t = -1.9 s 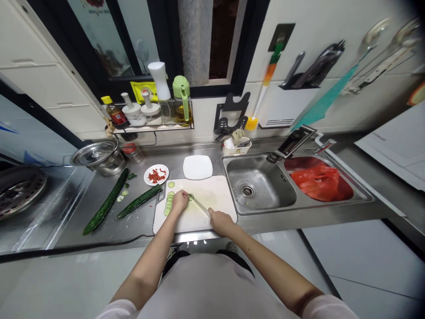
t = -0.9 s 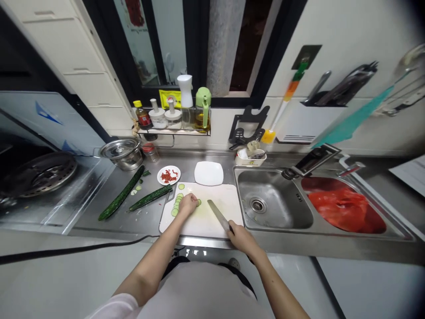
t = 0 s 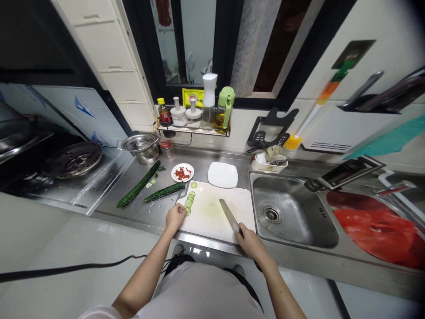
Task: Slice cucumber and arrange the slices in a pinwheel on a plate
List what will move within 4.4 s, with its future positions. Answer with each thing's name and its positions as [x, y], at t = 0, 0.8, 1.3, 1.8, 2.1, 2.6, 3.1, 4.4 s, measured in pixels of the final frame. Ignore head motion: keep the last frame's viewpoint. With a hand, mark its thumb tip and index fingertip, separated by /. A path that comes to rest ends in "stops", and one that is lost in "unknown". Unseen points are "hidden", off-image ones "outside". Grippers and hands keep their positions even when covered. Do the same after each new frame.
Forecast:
kitchen knife with black handle: [232, 219] [231, 220] [232, 219] [232, 220] [231, 219] [232, 220] [228, 221] [222, 225]
thin cucumber slice: [194, 185] [194, 185] [196, 185] [197, 186] [200, 189] [208, 207] stops
left hand: [184, 211]/[184, 211] [194, 190]/[192, 182] [192, 186]/[193, 184] [194, 185]/[193, 182] [197, 187]/[199, 185] [208, 202]/[212, 205] [207, 210]/[206, 204] [207, 209]/[206, 204]
right hand: [238, 232]/[238, 232] [239, 233]/[237, 232] [240, 232]/[238, 232] [240, 233]/[238, 232] [240, 233]/[238, 232] [239, 233]/[238, 232] [237, 235]/[236, 233] [234, 242]/[230, 236]

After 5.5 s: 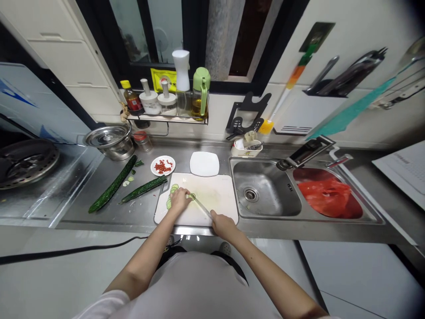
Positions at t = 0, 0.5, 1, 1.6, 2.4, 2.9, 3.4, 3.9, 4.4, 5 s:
thin cucumber slice: [193, 196] [192, 196] [192, 196] [193, 197] [192, 197] [192, 198] [193, 197] [193, 196] [179, 206] [171, 208]
left hand: [191, 198]/[189, 195] [191, 197]/[189, 195] [191, 198]/[189, 195] [188, 196]/[190, 194] [188, 197]/[190, 194] [188, 197]/[191, 195] [189, 198]/[190, 195] [191, 196]/[189, 197] [177, 204]/[176, 205] [168, 206]/[167, 206]
right hand: [215, 221]/[212, 218] [219, 226]/[215, 222] [215, 221]/[212, 218] [216, 223]/[214, 220] [215, 223]/[213, 220] [215, 222]/[212, 219] [219, 225]/[215, 222] [218, 226]/[218, 225] [217, 222]/[217, 221] [216, 220]/[217, 219]

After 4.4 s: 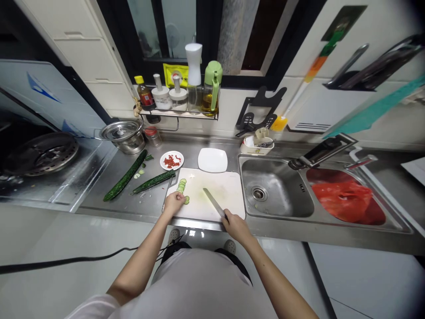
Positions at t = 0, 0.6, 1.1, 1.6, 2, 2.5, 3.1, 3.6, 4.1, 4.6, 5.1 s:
kitchen knife with black handle: [216, 206] [215, 203] [217, 200] [240, 192] [243, 191] [242, 189] [239, 183] stops
white square plate: [212, 160] [212, 160] [212, 160] [212, 160] [212, 160] [212, 160] [214, 160] [214, 160] [212, 161] [209, 186] [207, 189]
thin cucumber slice: [187, 200] [179, 202] stops
left hand: [185, 198]/[183, 199] [176, 200]/[175, 200] [176, 199]/[175, 200] [178, 195]/[177, 196] [184, 193]/[183, 193] [198, 184]/[197, 182] [200, 171]/[199, 167] [201, 170]/[202, 169] [198, 173]/[197, 172] [194, 199]/[191, 198] [193, 203]/[190, 202]
right hand: [224, 217]/[224, 217] [223, 216]/[224, 215] [225, 212]/[225, 211] [240, 200]/[239, 201] [242, 201]/[245, 196] [242, 202]/[245, 201] [232, 167]/[232, 165] [228, 166]/[228, 166] [228, 168]/[227, 167] [226, 194]/[226, 193] [225, 198]/[224, 196]

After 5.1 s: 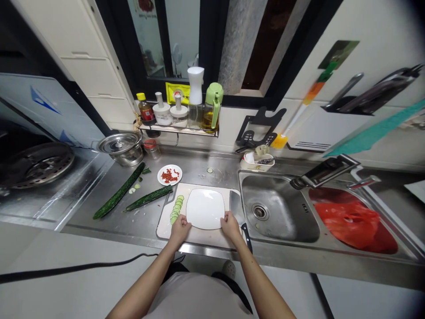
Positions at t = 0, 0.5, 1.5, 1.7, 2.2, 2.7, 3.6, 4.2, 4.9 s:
thin cucumber slice: [173, 221] [173, 221] [175, 220] [178, 216] [203, 200] [205, 201] [204, 197] stops
left hand: [189, 223]/[186, 222] [188, 223]/[186, 223] [174, 221]/[172, 221] [181, 212]/[177, 212] [202, 200]/[198, 198] [203, 199]/[198, 200] [207, 200]/[203, 197] [207, 197]/[203, 193] [204, 197]/[204, 192]
right hand: [223, 218]/[222, 216] [223, 219]/[223, 215] [224, 211]/[224, 207] [225, 210]/[224, 208] [208, 200]/[205, 197] [208, 198]/[207, 201] [209, 201]/[207, 203] [210, 198]/[208, 201] [210, 198]/[210, 198]

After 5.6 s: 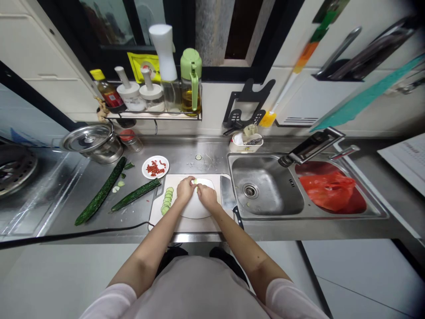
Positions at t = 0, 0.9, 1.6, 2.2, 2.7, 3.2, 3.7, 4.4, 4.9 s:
thin cucumber slice: [165, 210] [165, 210] [165, 210] [165, 210] [165, 210] [162, 215] [170, 212] [184, 205] [191, 206]
left hand: [195, 184]/[195, 179] [194, 184]/[195, 178] [195, 184]/[195, 179] [184, 185]/[183, 180] [159, 209]/[156, 209] [164, 211]/[160, 213] unknown
right hand: [199, 188]/[198, 188] [199, 188]/[198, 188] [199, 189]/[198, 188] [208, 189]/[206, 184] [218, 199]/[215, 196] [216, 203]/[212, 200] [212, 203]/[209, 200] [190, 196]/[189, 199] [195, 197]/[195, 199]

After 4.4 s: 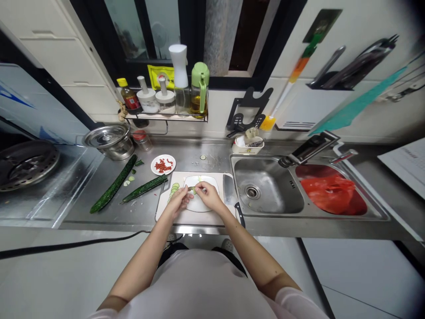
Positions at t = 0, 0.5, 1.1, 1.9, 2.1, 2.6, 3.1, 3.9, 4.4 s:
thin cucumber slice: [193, 190] [199, 191] [198, 183] [200, 183] stops
left hand: [189, 185]/[190, 190] [196, 187]/[195, 184] [198, 185]/[195, 180] [197, 184]/[195, 182] [197, 183]/[195, 182] [197, 183]/[196, 182] [197, 183]/[196, 181] [200, 181]/[198, 182] [200, 181]/[197, 181]
right hand: [196, 188]/[195, 190] [201, 188]/[201, 191] [200, 186]/[202, 188] [205, 181]/[204, 180] [204, 180]/[203, 179] [204, 180]/[204, 179] [204, 179]/[204, 178] [207, 180]/[210, 179] [208, 180]/[211, 179]

